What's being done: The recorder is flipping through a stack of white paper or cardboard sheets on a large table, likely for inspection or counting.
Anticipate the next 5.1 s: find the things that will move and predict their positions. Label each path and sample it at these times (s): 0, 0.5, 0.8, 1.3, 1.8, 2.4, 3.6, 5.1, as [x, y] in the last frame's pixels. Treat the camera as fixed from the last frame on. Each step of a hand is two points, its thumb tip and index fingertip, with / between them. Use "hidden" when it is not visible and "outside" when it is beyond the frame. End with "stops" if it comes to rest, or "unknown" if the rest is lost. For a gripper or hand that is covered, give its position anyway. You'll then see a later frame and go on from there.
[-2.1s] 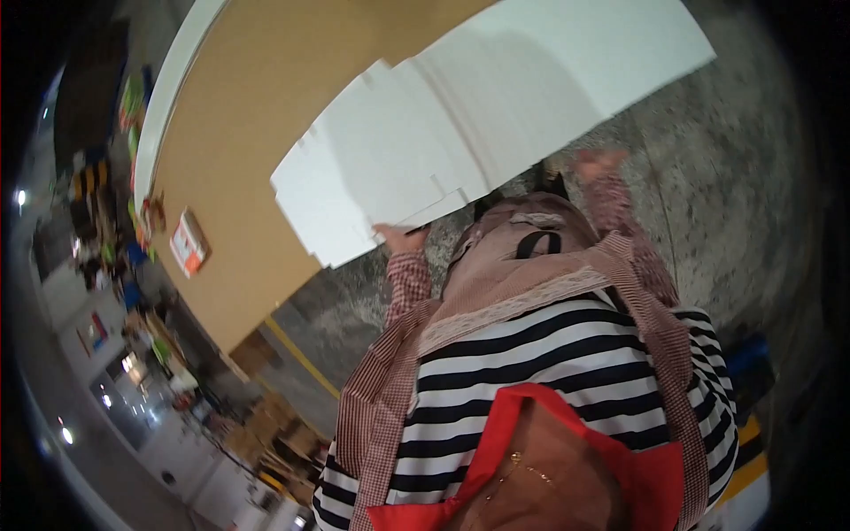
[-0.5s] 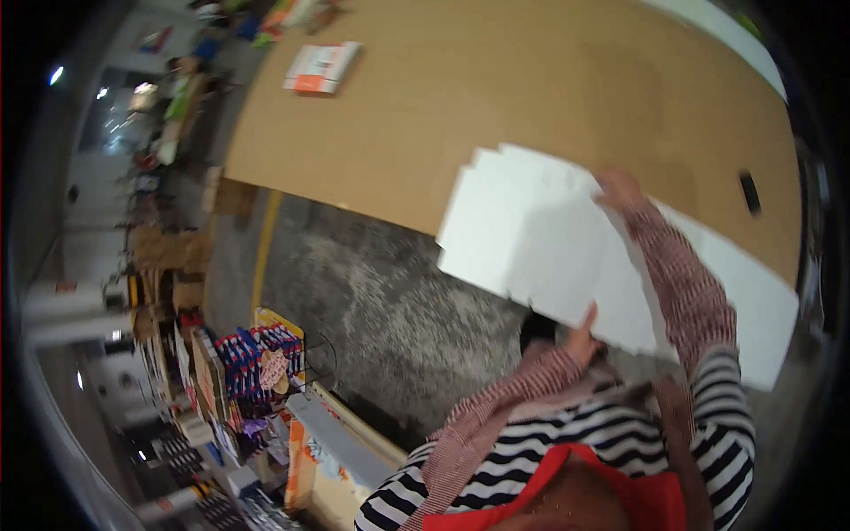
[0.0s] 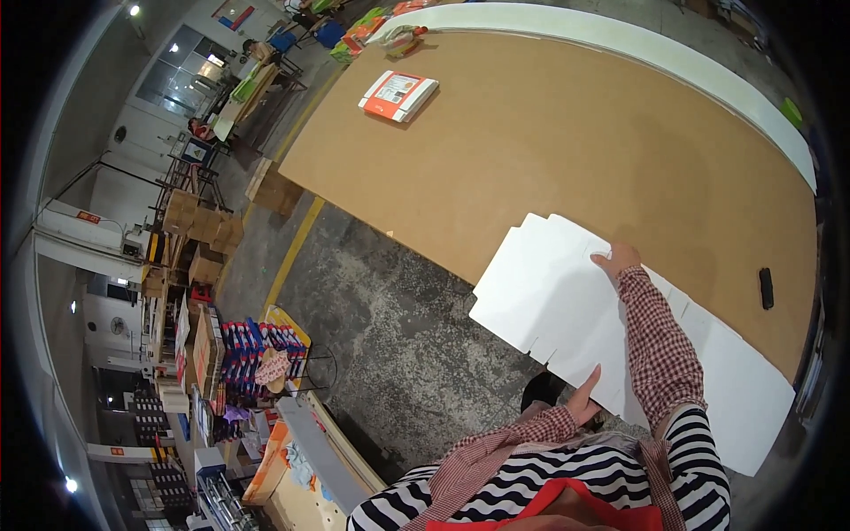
fanned stack of white cardboard sheets: [627, 329] [645, 353] [636, 341] [635, 333] [667, 363] [671, 372] [688, 383] [674, 364]
left hand: [597, 367]/[608, 366] [593, 371]/[607, 383] [596, 371]/[611, 373] [601, 368]/[616, 371] [628, 377]/[643, 367] [715, 306]/[706, 303] [676, 335]/[694, 306] [573, 387]/[606, 344]
right hand: [594, 257]/[614, 251] [634, 251]/[644, 259] [633, 258]/[640, 260] [631, 256]/[648, 264] [699, 366]/[694, 356] [662, 429]/[662, 399] [677, 459]/[678, 456] [694, 422]/[691, 415]

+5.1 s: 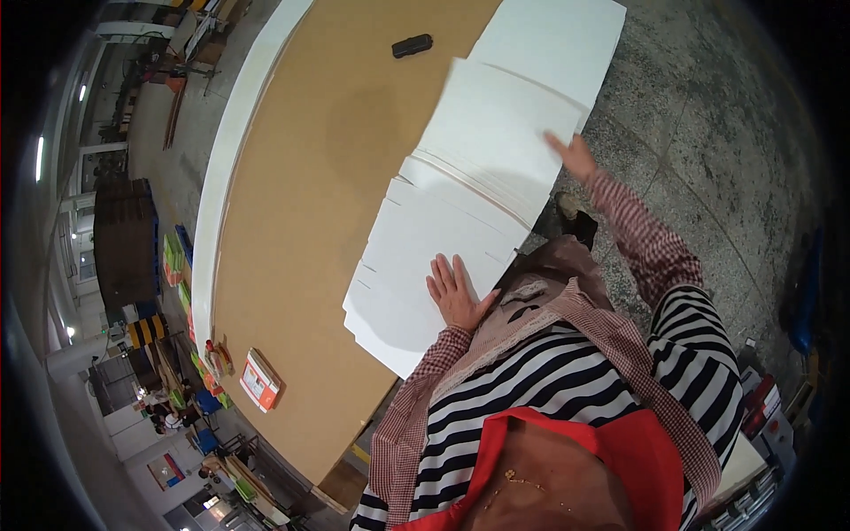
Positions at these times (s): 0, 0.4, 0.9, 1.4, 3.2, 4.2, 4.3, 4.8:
fanned stack of white cardboard sheets: [478, 173] [481, 170] [489, 166] [486, 149] [485, 177] stops
left hand: [498, 291]/[453, 257] [494, 294]/[451, 261] [494, 299]/[450, 262] [482, 296]/[438, 267] [489, 305]/[444, 267] unknown
right hand: [547, 132]/[544, 134] [542, 134]/[547, 129] [569, 130]/[575, 116] [532, 130]/[553, 131] [546, 128]/[558, 130] [555, 134]/[565, 133] [550, 126]/[562, 132] [544, 133]/[554, 135]

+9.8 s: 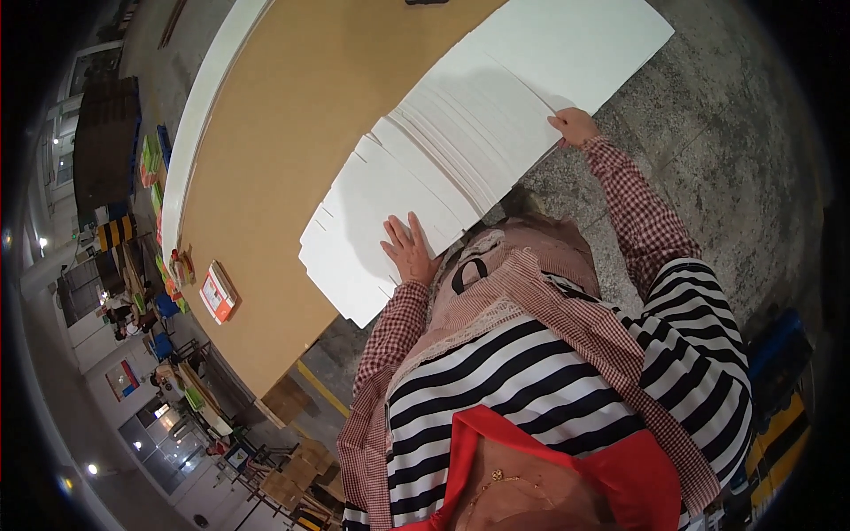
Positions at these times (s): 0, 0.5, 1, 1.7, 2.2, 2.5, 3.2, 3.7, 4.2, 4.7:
right hand: [547, 118]/[558, 133] [549, 120]/[557, 121] [529, 123]/[544, 133] [523, 124]/[543, 132] [531, 125]/[544, 131] [529, 129]/[541, 131] [521, 124]/[530, 124] [527, 138]/[537, 129] [516, 119]/[535, 127] [518, 123]/[528, 123]

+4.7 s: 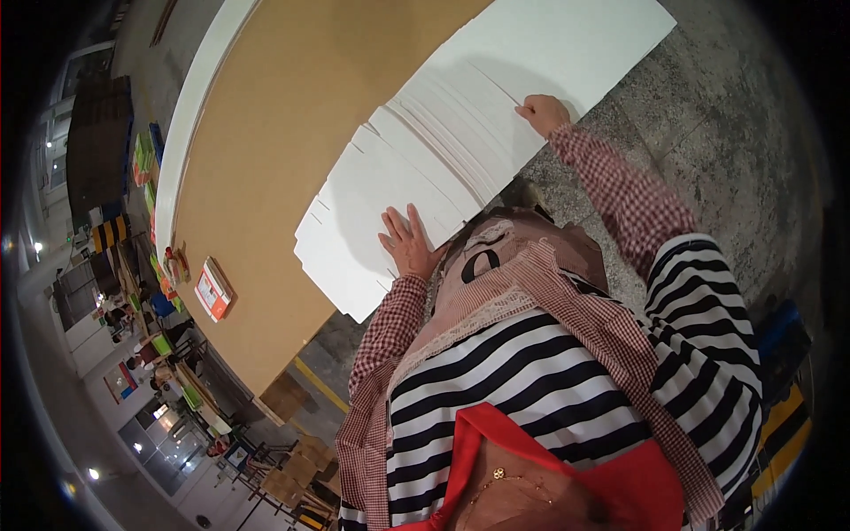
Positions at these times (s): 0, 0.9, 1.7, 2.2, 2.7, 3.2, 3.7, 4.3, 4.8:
fanned stack of white cardboard sheets: [461, 130] [455, 131] [451, 141] [448, 141] [447, 144] [445, 145] [447, 146] [452, 142] [461, 140]
left hand: [449, 247]/[408, 205] [449, 245]/[409, 204] [434, 248]/[410, 210] [432, 240]/[411, 208] [426, 241]/[405, 209] unknown
right hand: [518, 111]/[529, 111] [509, 134]/[523, 136] [515, 148]/[506, 141] [509, 147]/[518, 142] [516, 133]/[513, 132] [507, 132]/[508, 127] [536, 114]/[540, 115] [524, 124]/[537, 129] [529, 120]/[539, 126]

